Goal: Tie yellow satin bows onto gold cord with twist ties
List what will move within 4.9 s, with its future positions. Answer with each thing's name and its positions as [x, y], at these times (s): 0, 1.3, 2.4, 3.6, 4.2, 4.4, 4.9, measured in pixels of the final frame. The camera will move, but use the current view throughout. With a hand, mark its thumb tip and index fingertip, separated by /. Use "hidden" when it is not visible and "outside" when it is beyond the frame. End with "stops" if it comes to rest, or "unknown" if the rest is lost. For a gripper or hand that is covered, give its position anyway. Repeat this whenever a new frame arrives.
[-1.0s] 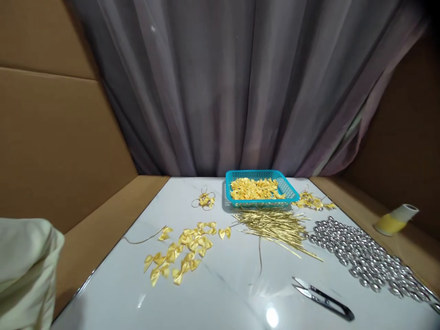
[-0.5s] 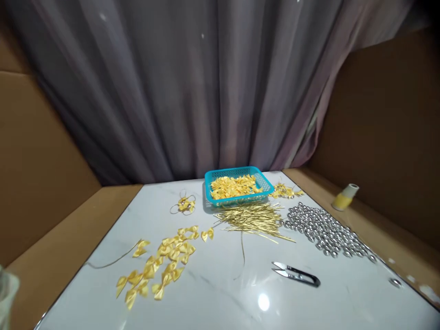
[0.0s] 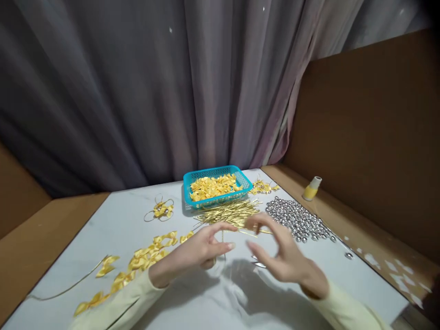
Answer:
left hand: [234, 242]/[237, 228] [238, 231]/[236, 243] [239, 234]/[237, 245] [241, 241]/[244, 250] [242, 236]/[243, 245] stops

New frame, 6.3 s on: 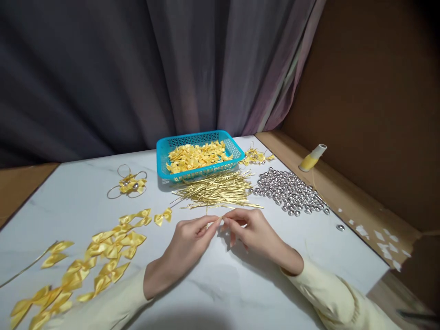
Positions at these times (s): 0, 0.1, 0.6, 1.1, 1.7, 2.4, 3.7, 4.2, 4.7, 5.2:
thin yellow thread: [221, 218] [221, 219] [222, 219] [222, 220] [222, 218] [221, 217] [222, 247] [218, 230] stops
left hand: [218, 224]/[222, 225] [219, 222]/[222, 226] [220, 220]/[225, 223] [218, 221]/[222, 227] [218, 219]/[223, 225] [219, 215]/[225, 225] [220, 253]/[215, 266] [225, 232]/[226, 249] [224, 233]/[205, 253] [221, 231]/[222, 247]
right hand: [226, 221]/[218, 226] [227, 222]/[220, 226] [228, 225]/[222, 223] [228, 225]/[223, 225] [229, 222]/[224, 223] [224, 230]/[226, 239] [229, 250]/[230, 255] [219, 232]/[217, 235] [226, 234]/[227, 249] [225, 239]/[224, 249]

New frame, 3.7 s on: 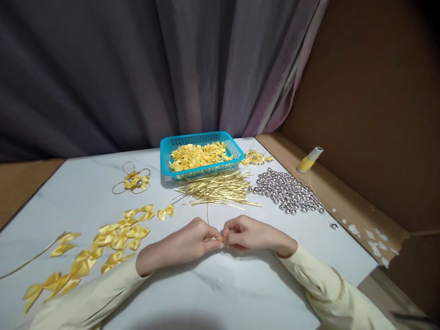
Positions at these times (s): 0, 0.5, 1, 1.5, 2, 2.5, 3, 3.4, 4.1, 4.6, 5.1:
thin yellow thread: [221, 239] [219, 222] [222, 225] [219, 225] [219, 227] [220, 228] [225, 225] [225, 221] [225, 219] [225, 215] [224, 213]
left hand: [220, 244]/[215, 256] [225, 224]/[226, 240] [224, 223]/[207, 241] [222, 222]/[223, 237] [221, 226]/[202, 234] [222, 230]/[227, 244] [226, 228]/[225, 243] [225, 219]/[226, 231] [222, 216]/[224, 227] [222, 214]/[223, 221] [222, 217]/[228, 216]
right hand: [228, 242]/[229, 247] [219, 223]/[217, 227] [226, 226]/[226, 240] [225, 230]/[224, 240] [225, 228]/[223, 240] [221, 227]/[226, 244] [227, 215]/[225, 233] [224, 228]/[227, 220] [225, 224]/[230, 219] [226, 221]/[232, 216] [230, 218]/[223, 222]

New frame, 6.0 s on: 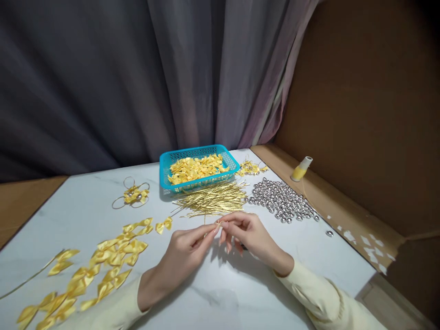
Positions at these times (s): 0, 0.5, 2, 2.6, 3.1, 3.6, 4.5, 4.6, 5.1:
thin yellow thread: [219, 223] [219, 226] [216, 232] [223, 229] [222, 229] [223, 232] [220, 238] [218, 239] [215, 244]
left hand: [213, 233]/[221, 230] [213, 243]/[222, 232] [214, 239]/[223, 239] [216, 238]/[226, 235] [215, 234]/[220, 242] [222, 235]/[225, 245] [222, 233]/[230, 234] stops
right hand: [223, 224]/[215, 224] [221, 223]/[224, 226] [217, 231]/[222, 233] [224, 224]/[229, 226] [226, 223]/[230, 224] [224, 226]/[227, 227] [218, 253]/[212, 228] [213, 259]/[212, 232] [213, 250]/[216, 246]

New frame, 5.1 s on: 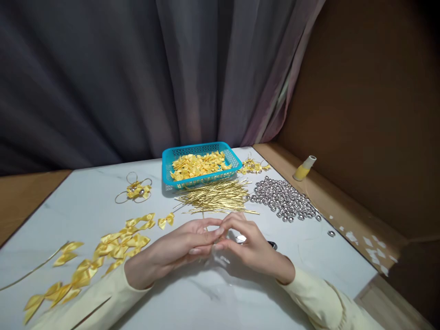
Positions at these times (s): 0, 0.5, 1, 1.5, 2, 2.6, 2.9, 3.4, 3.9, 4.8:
left hand: [224, 230]/[230, 231] [223, 229]/[228, 221] [223, 235]/[222, 238] [215, 246]/[220, 256] [213, 244]/[218, 256] [216, 245]/[217, 258] [217, 246]/[217, 258] [215, 246]/[211, 263] [200, 239]/[193, 257] [185, 272]/[198, 280]
right hand: [215, 245]/[219, 241] [214, 247]/[218, 248] [221, 241]/[224, 245] [224, 248]/[222, 251] [223, 253]/[223, 246] [225, 250]/[221, 252] [226, 250]/[220, 253] [226, 251]/[224, 256] [225, 247]/[222, 243] [213, 269]/[217, 252]

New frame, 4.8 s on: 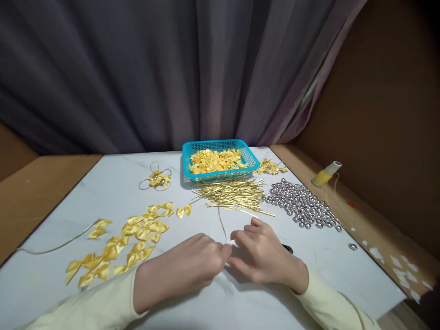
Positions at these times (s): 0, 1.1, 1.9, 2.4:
black thread snips: [287, 248] [287, 248] [261, 231] [268, 245]
right hand: [232, 259]/[235, 244] [241, 247]/[241, 244] [280, 245]/[274, 248] [269, 254]/[255, 249]

